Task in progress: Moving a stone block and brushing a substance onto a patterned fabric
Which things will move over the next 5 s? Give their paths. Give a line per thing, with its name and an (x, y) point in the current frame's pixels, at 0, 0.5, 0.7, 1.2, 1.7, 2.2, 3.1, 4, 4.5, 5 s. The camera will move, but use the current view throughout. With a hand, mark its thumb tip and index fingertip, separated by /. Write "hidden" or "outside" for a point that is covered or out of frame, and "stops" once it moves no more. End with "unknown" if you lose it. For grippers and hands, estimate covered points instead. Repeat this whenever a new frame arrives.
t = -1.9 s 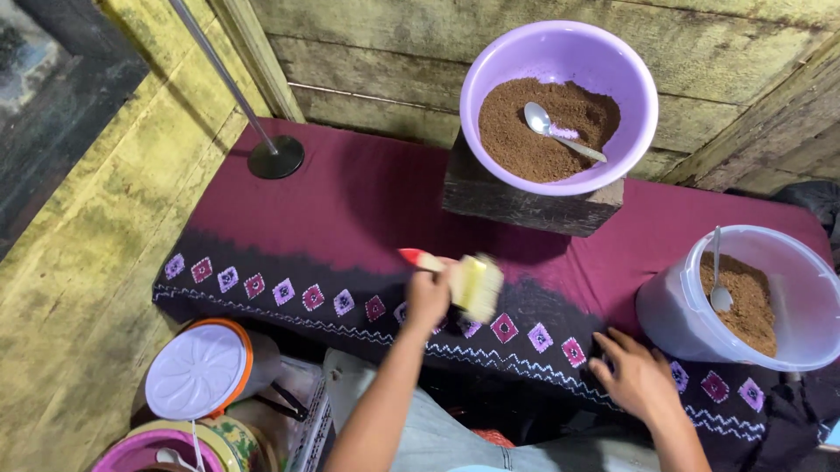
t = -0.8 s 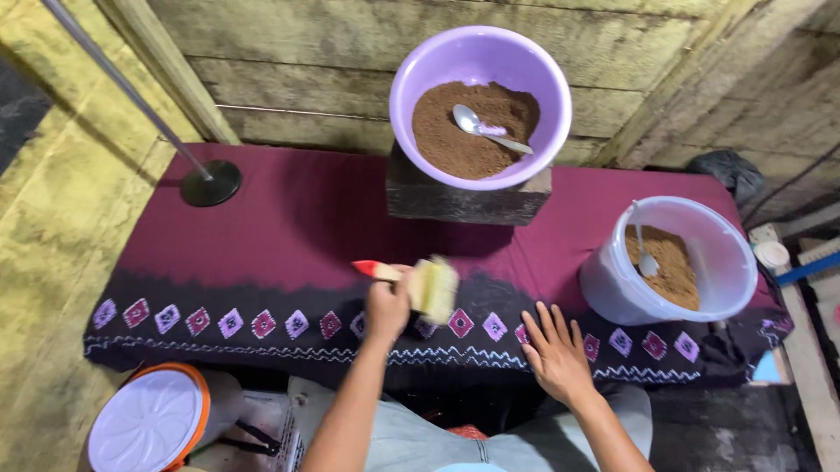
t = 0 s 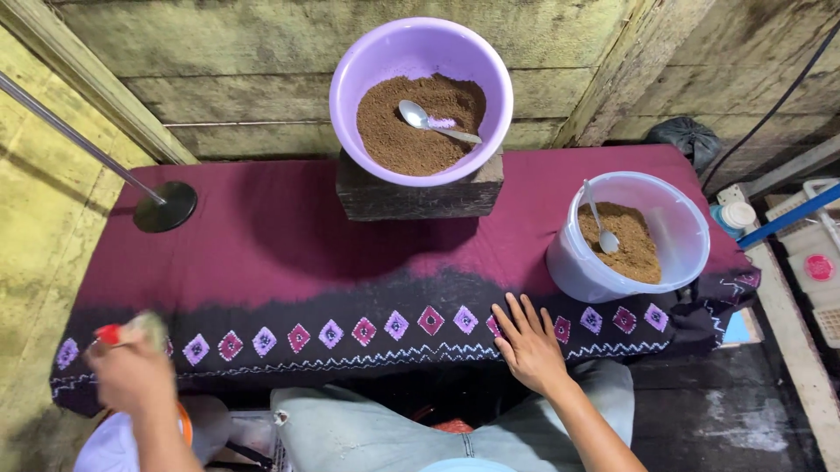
paintbrush with red-tipped wooden handle: (135, 336) (404, 271) (443, 284) (503, 234) (483, 293) (417, 349) (406, 361) (513, 281) (496, 299) (465, 242)
left hand: (141, 334)/(123, 344) (404, 270)/(394, 253) (449, 289)/(441, 274) (335, 324)/(326, 295) (256, 314)/(247, 301) (236, 323)/(220, 302) stops
right hand: (496, 339)/(494, 306) (465, 295)/(463, 267) (442, 303)/(448, 291) (499, 248)/(499, 225) (497, 314)/(484, 286) (428, 354)/(418, 332) (414, 362)/(403, 350) (513, 302)/(510, 283) (497, 319)/(491, 305) (467, 247)/(463, 234)

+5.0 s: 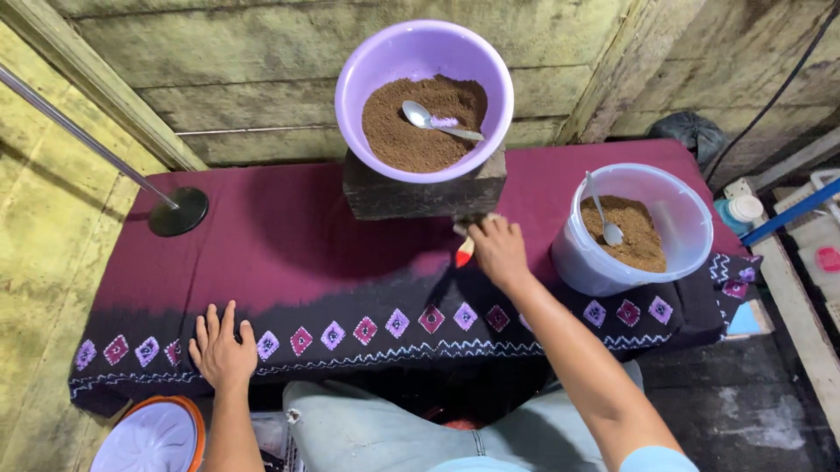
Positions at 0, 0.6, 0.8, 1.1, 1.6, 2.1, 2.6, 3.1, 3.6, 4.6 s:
paintbrush with red-tipped wooden handle: (470, 239) (404, 263) (389, 296) (391, 254) (349, 259) (352, 326) (348, 301) (290, 280) (95, 342) (112, 247)
left hand: (244, 324)/(231, 301) (240, 325)/(229, 301) (240, 326)/(230, 302) (243, 328)/(231, 303) (241, 330)/(228, 305) (297, 333)/(299, 312) (348, 304)/(336, 290) (286, 274)/(283, 272) (97, 335)/(90, 332) (103, 245)/(96, 242)
right hand: (472, 243)/(467, 231) (416, 267)/(400, 261) (395, 292)/(379, 285) (394, 265)/(386, 256) (350, 270)/(348, 265) (359, 330)/(364, 322) (398, 283)/(401, 270) (416, 302)/(412, 274) (428, 323)/(422, 289) (430, 325)/(421, 289)

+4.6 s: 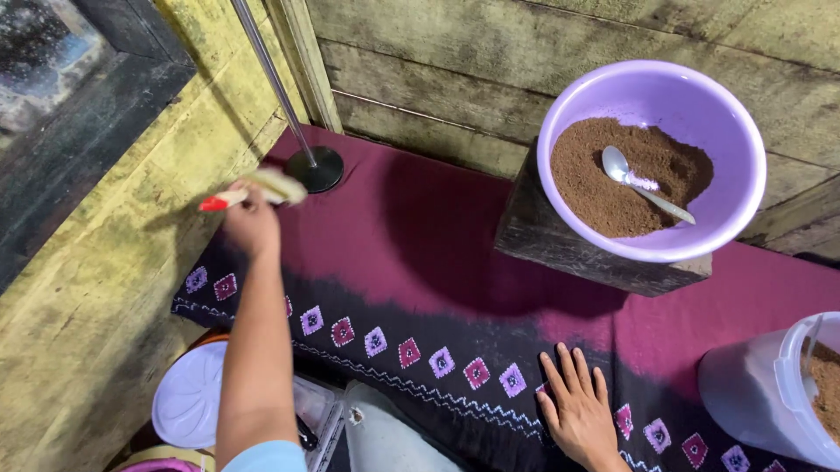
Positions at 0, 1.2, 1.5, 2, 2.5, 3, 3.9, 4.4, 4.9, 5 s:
paintbrush with red-tipped wooden handle: (256, 193) (149, 308) (239, 197) (190, 263) (306, 282) (337, 307) (436, 351) (223, 325) (509, 364) (526, 425)
left hand: (249, 188)/(244, 183) (144, 304)/(135, 302) (231, 201)/(227, 194) (177, 262)/(161, 280) (299, 280)/(293, 279) (330, 296)/(321, 308) (425, 336)/(426, 339) (208, 322)/(210, 321) (495, 383)/(532, 374) (517, 436)/(545, 438)
right hand: (539, 395)/(544, 354) (539, 393)/(543, 352) (540, 394)/(544, 353) (541, 392)/(545, 352) (541, 393)/(546, 355) (541, 396)/(546, 357) (578, 420)/(577, 389) (580, 429)/(584, 389) stops

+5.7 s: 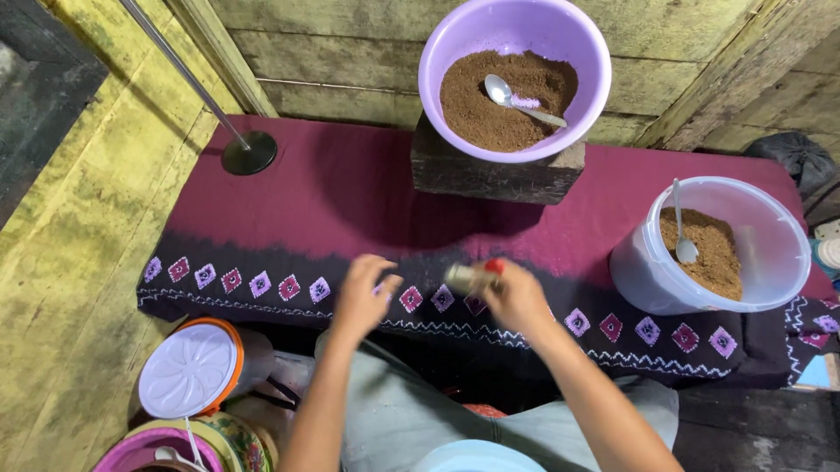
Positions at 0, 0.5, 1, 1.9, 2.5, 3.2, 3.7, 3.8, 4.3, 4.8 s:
paintbrush with red-tipped wooden handle: (474, 277) (417, 345) (486, 279) (497, 367) (523, 341) outside (802, 362) (807, 360) (816, 360) (661, 344)
left hand: (397, 284)/(390, 269) (324, 284)/(310, 262) (320, 288)/(307, 264) (322, 291)/(308, 264) (465, 312)/(466, 278) (462, 314)/(466, 280) (458, 314)/(462, 280) (458, 313)/(463, 280) (459, 311)/(464, 278) (459, 320)/(470, 292)
right hand: (478, 290)/(476, 281) (418, 340)/(406, 333) (485, 285)/(471, 277) (504, 363)/(482, 356) (534, 372)/(530, 336) outside (813, 343)/(798, 330) (817, 344)/(800, 330) (824, 351)/(813, 342) (655, 352)/(650, 335)

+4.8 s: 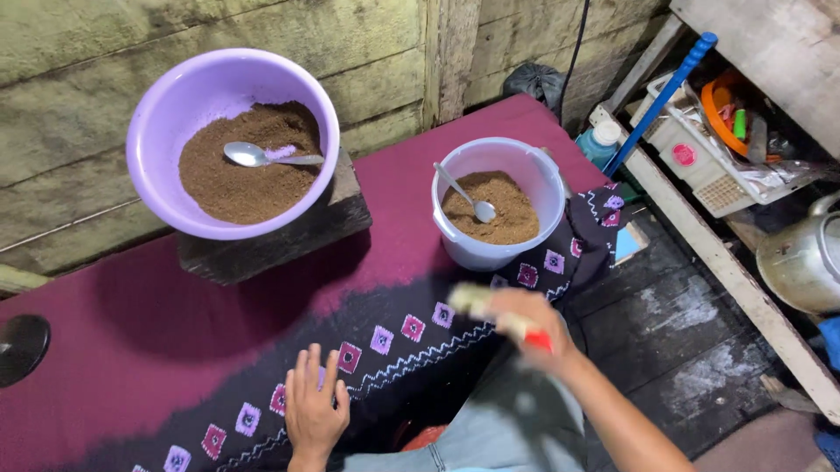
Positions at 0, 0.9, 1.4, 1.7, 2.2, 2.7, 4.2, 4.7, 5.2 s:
paintbrush with red-tipped wooden handle: (495, 313) (374, 266) (305, 303) (258, 424) (239, 443) (301, 326) (293, 324) outside (308, 311)
left hand: (342, 384)/(337, 352) (339, 443)/(347, 408) (259, 454)/(228, 428) outside/(209, 456) outside/(207, 454) (307, 328)/(283, 316) (286, 314)/(281, 313) outside (301, 305)/(296, 300)
right hand: (494, 322)/(483, 311) (372, 285)/(348, 276) (308, 322)/(289, 315) (277, 417)/(251, 412) (238, 449)/(243, 440) (352, 325)/(348, 307) (370, 336)/(361, 307) stops

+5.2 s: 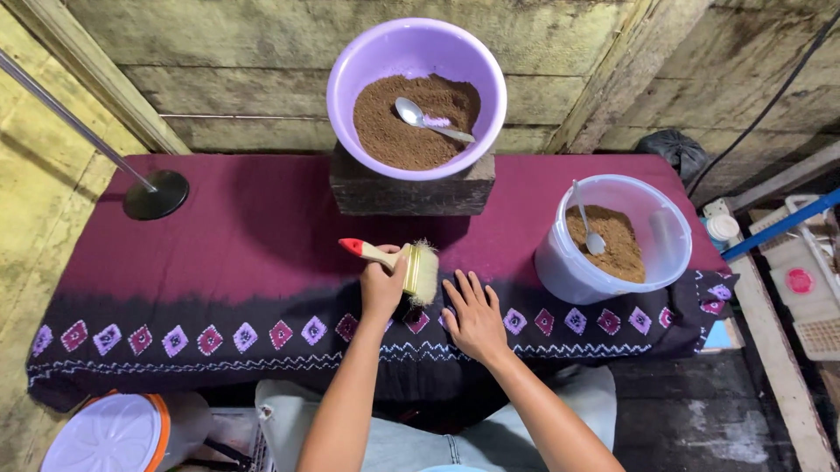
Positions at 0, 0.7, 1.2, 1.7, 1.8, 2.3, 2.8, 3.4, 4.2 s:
paintbrush with red-tipped wooden handle: (400, 266) (198, 323) (299, 299) (363, 290) (354, 288) (352, 275) (302, 307) (496, 331) (719, 254)
left hand: (398, 258)/(393, 252) (200, 315)/(197, 313) (306, 290)/(296, 282) (366, 284)/(362, 276) (358, 280)/(353, 273) (355, 272)/(346, 274) (304, 304)/(303, 293) (247, 318)/(233, 296) (556, 220)/(552, 226)
right hand: (444, 311)/(444, 283) (445, 309)/(446, 280) (446, 313)/(445, 285) (447, 313)/(448, 284) (449, 313)/(449, 284) (449, 311)/(448, 283) (439, 321)/(436, 292) (488, 337)/(477, 323) (705, 254)/(686, 240)

